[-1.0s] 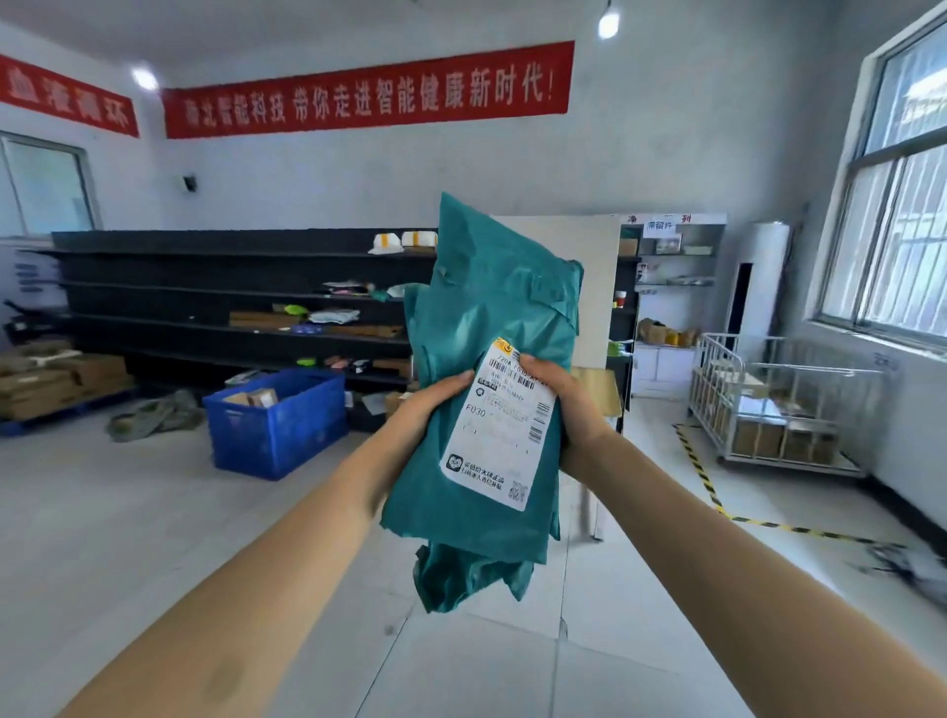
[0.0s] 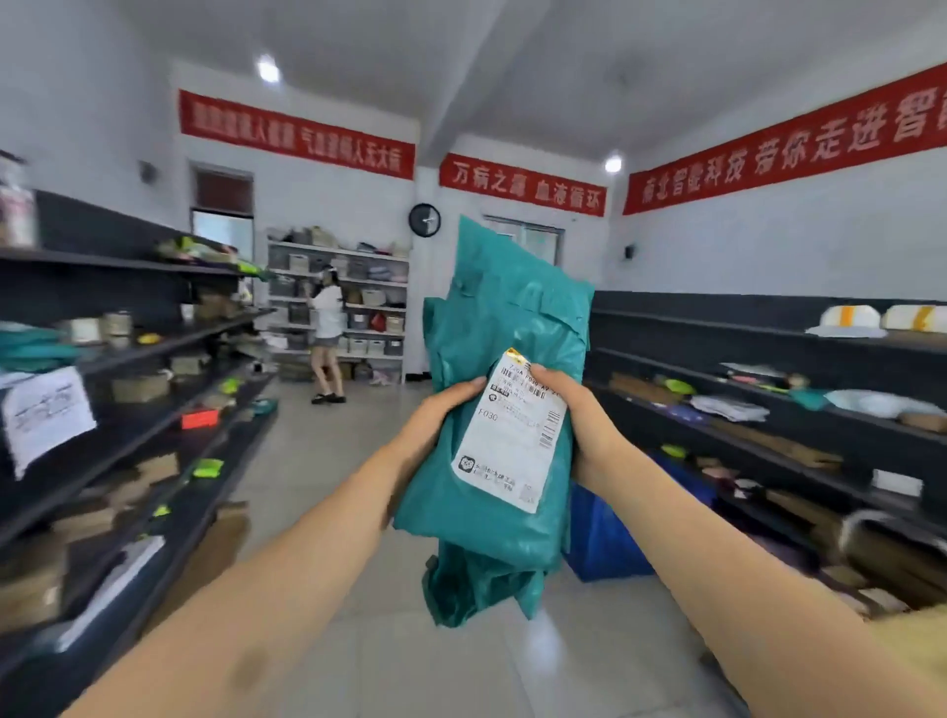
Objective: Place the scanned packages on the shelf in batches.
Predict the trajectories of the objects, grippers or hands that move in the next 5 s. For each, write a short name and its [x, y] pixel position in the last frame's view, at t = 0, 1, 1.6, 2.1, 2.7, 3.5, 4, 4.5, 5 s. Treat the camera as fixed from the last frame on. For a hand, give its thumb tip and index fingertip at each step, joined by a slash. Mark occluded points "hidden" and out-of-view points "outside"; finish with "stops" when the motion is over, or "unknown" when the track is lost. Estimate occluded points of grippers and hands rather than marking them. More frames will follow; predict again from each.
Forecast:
stack of teal mailer packages: [496, 422] [232, 343] [145, 339] [87, 316] [64, 325] [91, 323] [91, 323] hidden hidden
left hand: [491, 382]/[507, 386] [228, 323]/[235, 325] [130, 319]/[141, 320] [62, 296]/[77, 307] [20, 303]/[25, 299] [25, 363]/outside [89, 381]/[58, 377] [80, 452]/[26, 450] outside
right hand: [529, 371]/[506, 384] [246, 314]/[243, 322] [149, 310]/[142, 319] [93, 297]/[89, 300] [44, 307]/[36, 316] [70, 343]/[55, 341] [114, 360]/[94, 358] [85, 413]/[48, 415] outside

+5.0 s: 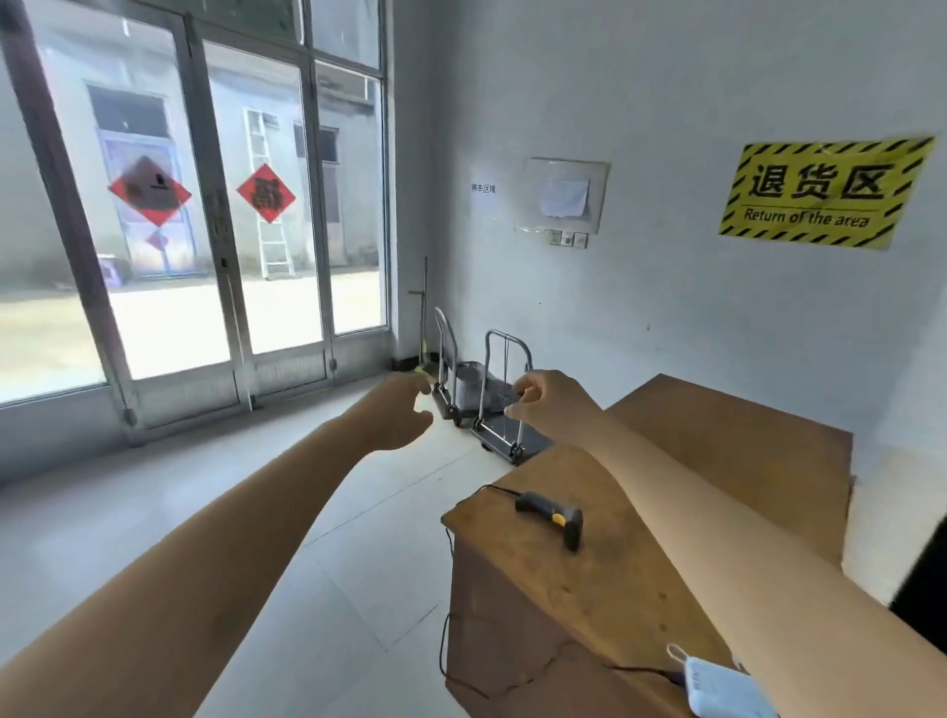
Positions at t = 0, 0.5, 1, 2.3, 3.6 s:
black handheld barcode scanner: [553, 517] [553, 517] [553, 517] [553, 517] [606, 515]
left hand: [429, 410]/[429, 390] [384, 295]/[384, 286] [403, 267]/[409, 261] [615, 358]/[628, 366] [588, 510]/[599, 508]
right hand: [504, 408]/[510, 393] [424, 292]/[430, 286] [435, 273]/[444, 269] [583, 366]/[596, 374] [569, 495]/[574, 505]

